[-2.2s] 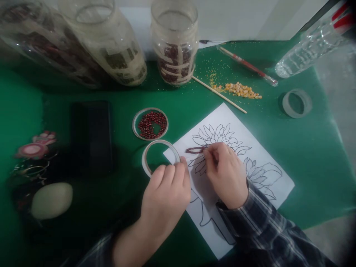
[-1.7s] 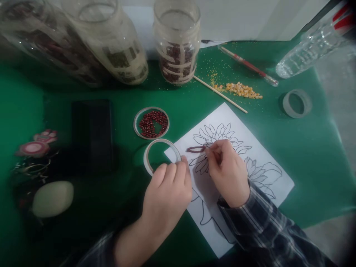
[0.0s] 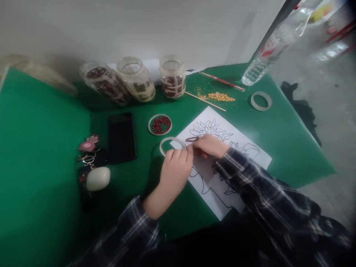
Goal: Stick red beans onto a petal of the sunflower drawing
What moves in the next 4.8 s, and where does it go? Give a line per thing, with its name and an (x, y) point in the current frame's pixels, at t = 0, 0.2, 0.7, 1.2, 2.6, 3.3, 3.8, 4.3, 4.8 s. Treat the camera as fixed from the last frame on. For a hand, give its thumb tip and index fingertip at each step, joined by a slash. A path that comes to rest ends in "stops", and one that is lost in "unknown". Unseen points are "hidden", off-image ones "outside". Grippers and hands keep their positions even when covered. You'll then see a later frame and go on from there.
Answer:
thin white tape roll: (173, 148) (176, 150) (180, 147) (180, 161) (175, 148) (181, 138) stops
left hand: (185, 156)/(190, 146) (188, 160)/(192, 152) (191, 162)/(192, 159) (191, 182)/(195, 178) (179, 163)/(184, 160) (184, 151)/(191, 148) stops

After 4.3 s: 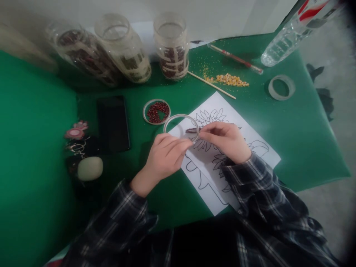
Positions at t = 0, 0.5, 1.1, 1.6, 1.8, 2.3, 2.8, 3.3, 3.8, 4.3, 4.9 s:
thin white tape roll: (181, 131) (180, 130) (169, 135) (171, 131) (171, 130) (171, 130) (171, 130) (170, 130) (171, 134) (187, 145) (152, 139)
left hand: (183, 146)/(193, 145) (184, 145)/(192, 143) (184, 142)/(187, 137) (184, 144)/(187, 139) (183, 143)/(187, 138) (182, 143)/(187, 138) (182, 143)/(187, 139) (182, 143)/(187, 140) (185, 143)/(190, 135) (198, 155)/(199, 161) (168, 144)/(169, 143)
right hand: (198, 134)/(200, 133) (199, 134)/(200, 133) (206, 133)/(210, 137) (206, 134)/(209, 137) (205, 134)/(209, 137) (205, 134)/(210, 137) (206, 133)/(213, 134) (193, 135)/(203, 145) (191, 136)/(200, 146) (192, 136)/(201, 145) (190, 134)/(202, 142)

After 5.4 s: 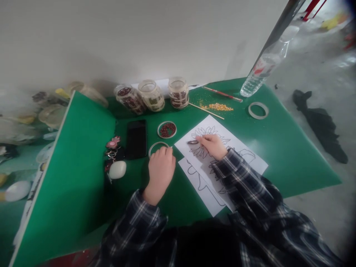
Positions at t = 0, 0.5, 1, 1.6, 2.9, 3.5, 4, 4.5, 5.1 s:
thin white tape roll: (160, 152) (166, 147) (178, 148) (164, 150) stops
left hand: (170, 155)/(171, 154) (173, 152)/(174, 148) (182, 155)/(184, 152) (173, 155)/(175, 153) (190, 159)/(191, 149) (193, 162)/(201, 155) stops
right hand: (194, 137)/(202, 148) (198, 135)/(203, 145) (189, 149)/(189, 147) (202, 142)/(203, 142) (203, 143)/(202, 143) (201, 143)/(199, 146) stops

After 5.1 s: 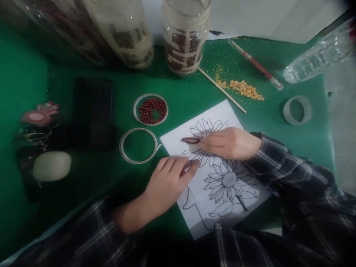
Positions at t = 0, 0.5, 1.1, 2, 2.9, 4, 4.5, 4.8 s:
right hand: (208, 150)/(199, 148) (209, 148)/(199, 147) (205, 151)/(200, 149) (202, 144)/(201, 146) (216, 132)/(218, 131) (293, 148)/(290, 143) unknown

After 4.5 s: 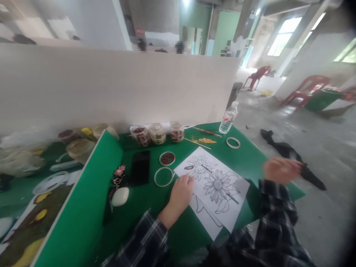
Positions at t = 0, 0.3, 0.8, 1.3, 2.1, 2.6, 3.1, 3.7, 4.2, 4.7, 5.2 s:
sunflower drawing sheet: (213, 182) (213, 182) (213, 181) (217, 179) (216, 176) stops
left hand: (189, 185)/(194, 177) (189, 185)/(194, 176) (190, 183)/(185, 170) (197, 193)/(195, 187) (195, 189)/(193, 188) stops

